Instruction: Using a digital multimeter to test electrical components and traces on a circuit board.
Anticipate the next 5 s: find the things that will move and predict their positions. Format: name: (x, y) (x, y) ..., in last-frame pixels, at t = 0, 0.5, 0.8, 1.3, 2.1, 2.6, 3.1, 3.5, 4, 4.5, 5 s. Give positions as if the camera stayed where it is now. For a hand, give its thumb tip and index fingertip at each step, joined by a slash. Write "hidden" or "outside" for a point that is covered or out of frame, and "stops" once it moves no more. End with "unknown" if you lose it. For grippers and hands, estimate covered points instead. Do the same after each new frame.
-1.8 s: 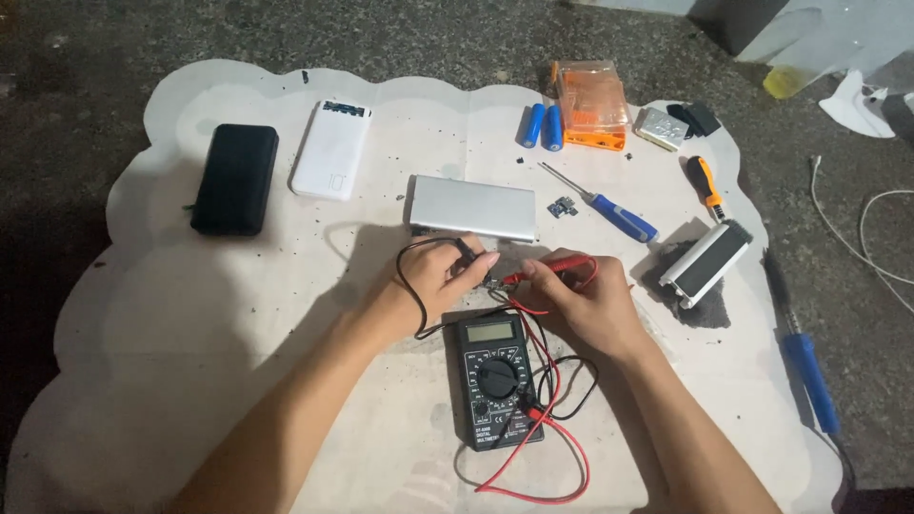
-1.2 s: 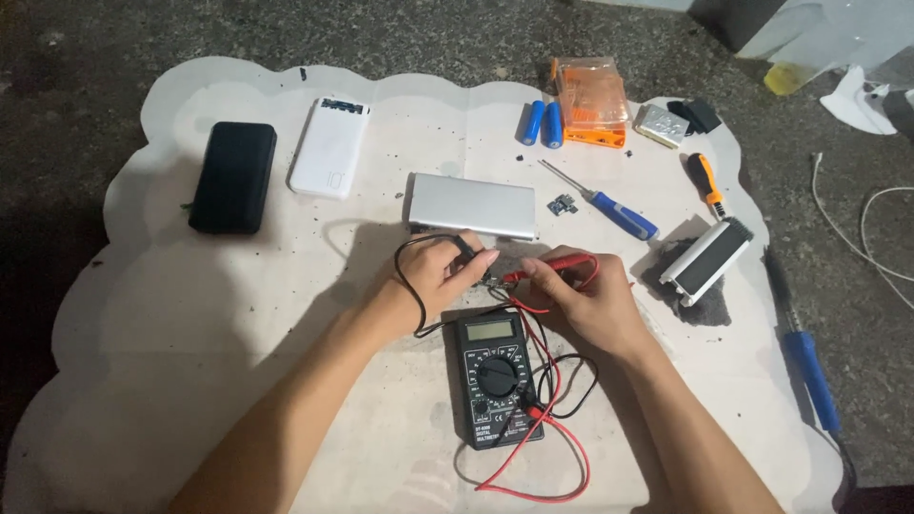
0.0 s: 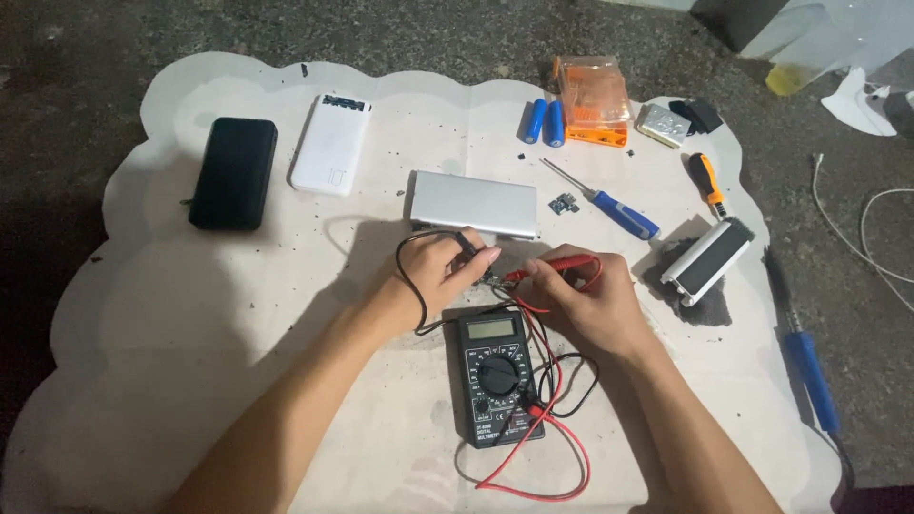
left hand: (491, 255)/(480, 262) (491, 249)/(480, 257) (491, 250)/(478, 258) (490, 250)/(481, 261) (489, 249)/(480, 261) (489, 249)/(480, 262) (492, 245)/(478, 260) (488, 246)/(479, 261) (493, 251)/(480, 258) (489, 254)/(478, 270) (488, 248)/(470, 278)

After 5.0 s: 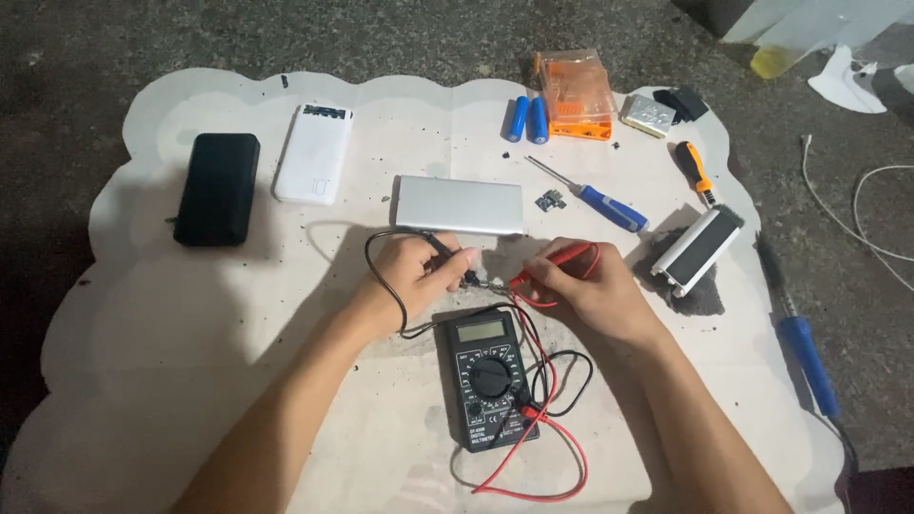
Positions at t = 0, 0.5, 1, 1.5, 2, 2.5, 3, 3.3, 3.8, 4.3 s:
right hand: (519, 269)/(516, 280) (528, 273)/(526, 284) (523, 283)/(524, 295) (526, 284)/(527, 294) (516, 292)/(518, 303) (521, 285)/(524, 294) (531, 268)/(530, 279) (525, 276)/(522, 281) (524, 280)/(522, 283) (523, 284)/(520, 289)

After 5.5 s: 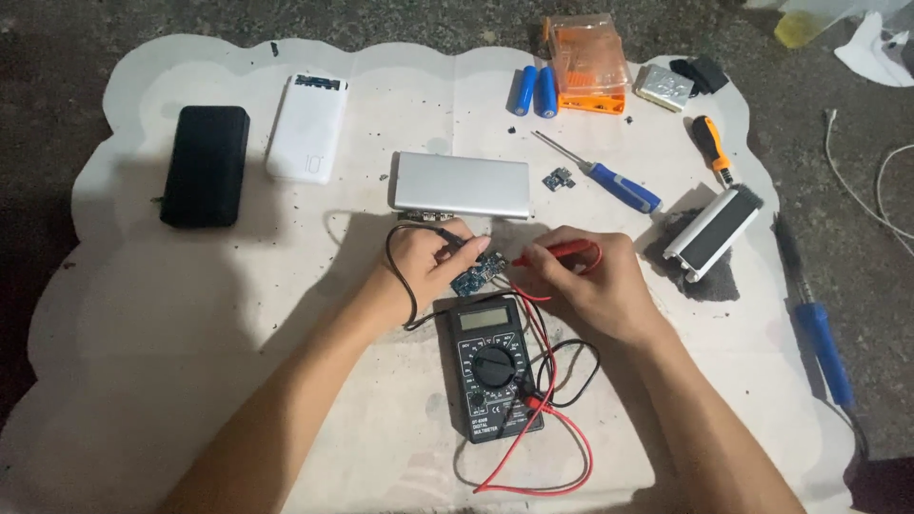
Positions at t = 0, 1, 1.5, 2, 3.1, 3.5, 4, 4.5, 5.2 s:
black multimeter probe: (456, 241) (452, 242) (453, 243) (448, 230) (455, 250) (481, 246) (480, 255) (461, 246) (462, 250)
blue circuit board with USB ports and wires: (478, 273) (476, 273) (477, 274) (475, 266) (456, 284) stops
left hand: (478, 240)/(468, 263) (480, 237)/(468, 263) (478, 239)/(464, 265) (471, 221)/(467, 242) (483, 246)/(483, 243) (496, 252)/(484, 269) (494, 257)/(486, 264) (488, 251)/(487, 258) (491, 255)/(487, 256)
right hand: (530, 255)/(527, 256) (528, 243)/(525, 259) (531, 240)/(530, 254) (520, 236)/(516, 237) (509, 242)/(503, 242) stops

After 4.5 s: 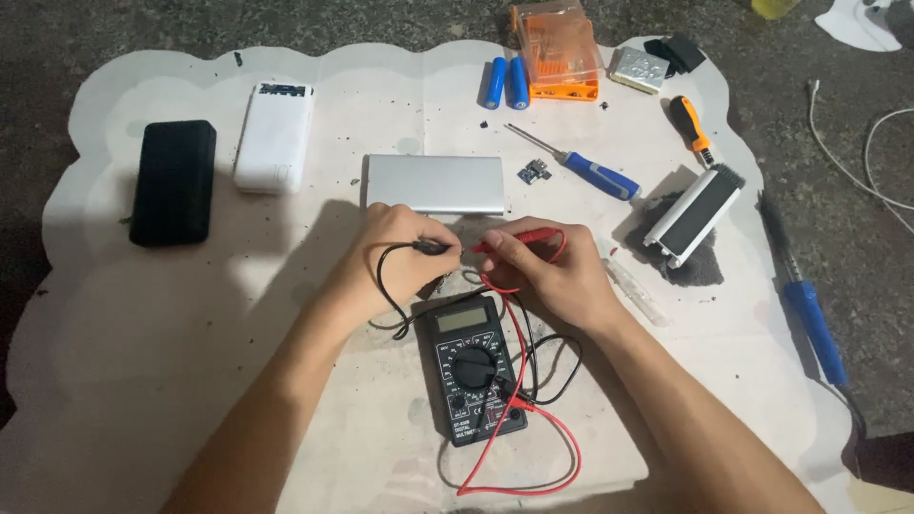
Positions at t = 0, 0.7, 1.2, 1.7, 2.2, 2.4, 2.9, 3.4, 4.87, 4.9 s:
black multimeter probe: (431, 247) (433, 251) (447, 245) (438, 245) (442, 248) (438, 249) (421, 243) (401, 231) (392, 220) (391, 218)
left hand: (459, 251)/(459, 257) (462, 254)/(460, 256) (475, 249)/(463, 255) (462, 256)/(455, 256) (464, 253)/(458, 251) (461, 259)/(456, 260) (454, 249)/(451, 253) (443, 236)/(440, 247) (443, 213)/(434, 229) (442, 211)/(431, 227)

